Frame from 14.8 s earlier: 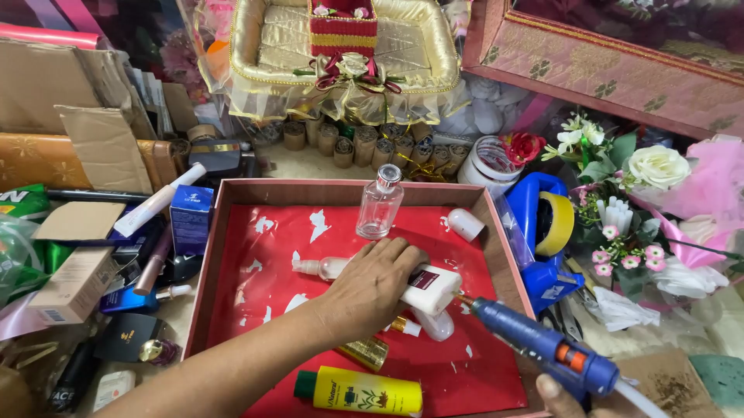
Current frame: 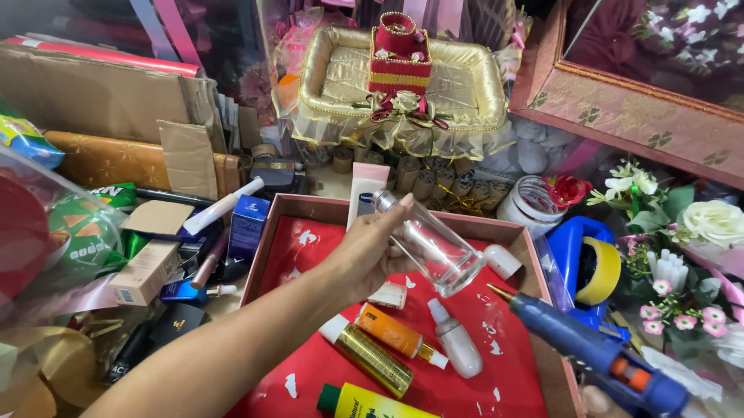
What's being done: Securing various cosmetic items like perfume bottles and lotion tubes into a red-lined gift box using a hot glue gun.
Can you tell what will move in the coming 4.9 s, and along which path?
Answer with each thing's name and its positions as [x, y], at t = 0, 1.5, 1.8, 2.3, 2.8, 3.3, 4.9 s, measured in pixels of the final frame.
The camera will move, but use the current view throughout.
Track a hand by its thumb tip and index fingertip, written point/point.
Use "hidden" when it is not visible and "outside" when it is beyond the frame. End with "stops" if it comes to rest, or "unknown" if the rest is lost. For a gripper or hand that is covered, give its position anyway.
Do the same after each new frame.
blue hot glue gun: [587, 351] [535, 339] [525, 347] [552, 340] [528, 349] [533, 347] [527, 340]
clear glass perfume bottle: [432, 246] [422, 257] [421, 253] [422, 256] stops
left hand: [411, 200]/[415, 229] [404, 213]/[407, 240] stops
right hand: [683, 386]/[658, 346] [543, 381]/[541, 365] [542, 386]/[550, 367] [545, 381]/[547, 359] [545, 396]/[551, 361] [566, 375]/[558, 371] [549, 384]/[556, 367]

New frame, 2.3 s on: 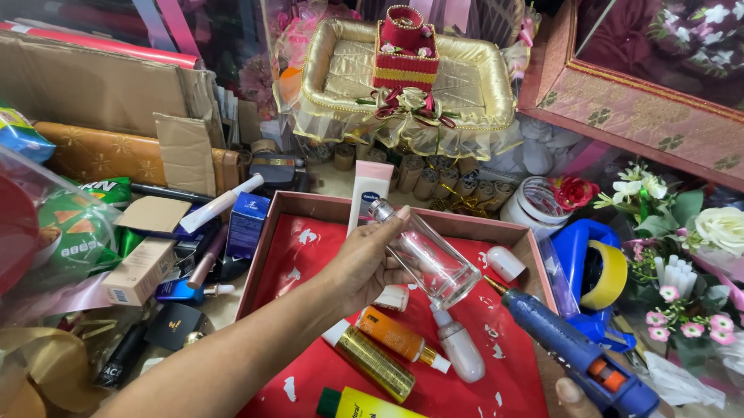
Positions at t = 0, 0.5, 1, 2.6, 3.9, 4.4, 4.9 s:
blue hot glue gun: [570, 348] [547, 358] [554, 357] [550, 350] outside outside outside
clear glass perfume bottle: [428, 255] [429, 255] [427, 255] [429, 260] [417, 257] [417, 251] [440, 225]
left hand: [410, 212]/[419, 236] [410, 212]/[417, 236] [409, 212]/[415, 235] [409, 216]/[418, 242] [400, 215]/[406, 233] [396, 212]/[393, 234] [458, 212]/[440, 190]
right hand: [548, 383]/[551, 360] [548, 398]/[554, 363] [570, 377]/[562, 373] [553, 386]/[560, 369] outside unknown

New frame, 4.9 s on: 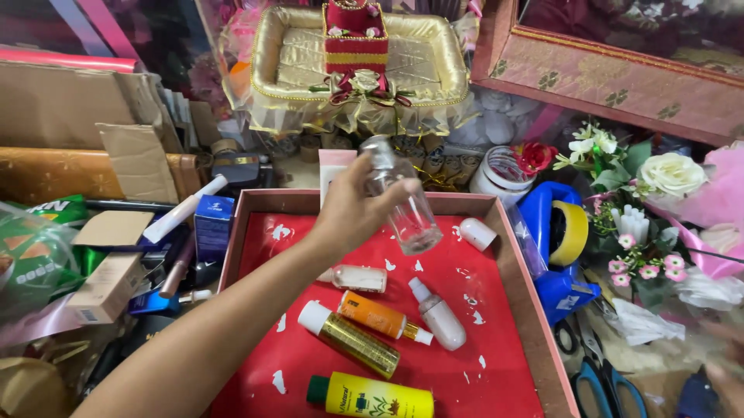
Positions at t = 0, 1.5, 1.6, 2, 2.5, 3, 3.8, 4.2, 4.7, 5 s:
left hand: [419, 187]/[400, 169] [408, 217]/[399, 182] [408, 218]/[399, 184] [405, 218]/[396, 184] [405, 220]/[396, 188] [403, 223]/[399, 191] [402, 225]/[398, 193] [404, 224]/[396, 192] [410, 232]/[399, 175] [409, 232]/[395, 165]

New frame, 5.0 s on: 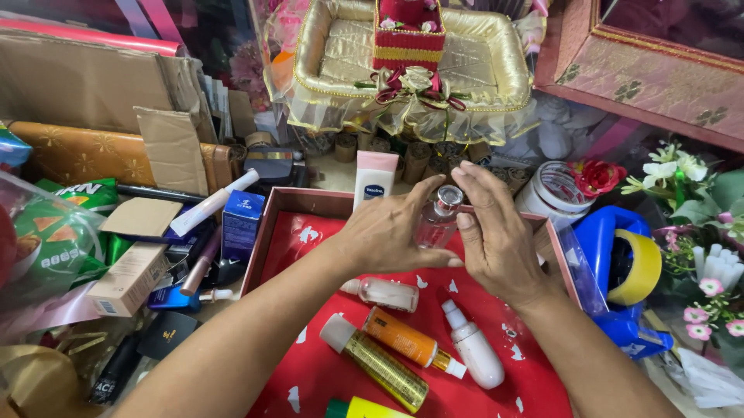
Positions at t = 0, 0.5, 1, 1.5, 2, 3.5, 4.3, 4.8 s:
clear glass perfume bottle: [439, 221] [433, 230] [430, 230] [427, 230] [428, 229] [432, 234] stops
pink and white Vaseline lotion tube: [373, 193] [373, 193] [376, 208] [374, 220] hidden hidden [383, 220] [381, 219]
left hand: [452, 254]/[440, 177] [398, 159]/[387, 137] [390, 167]/[377, 154] [400, 173]/[380, 180] [407, 186]/[397, 197] [404, 193]/[396, 183] [394, 180]/[393, 164] [383, 172]/[373, 181]
right hand: [462, 211]/[452, 169] [448, 218]/[443, 175] [440, 223]/[437, 181] [437, 223]/[435, 182] [436, 224]/[435, 183] [436, 223]/[436, 186] [439, 227]/[442, 177] [447, 225]/[450, 174]

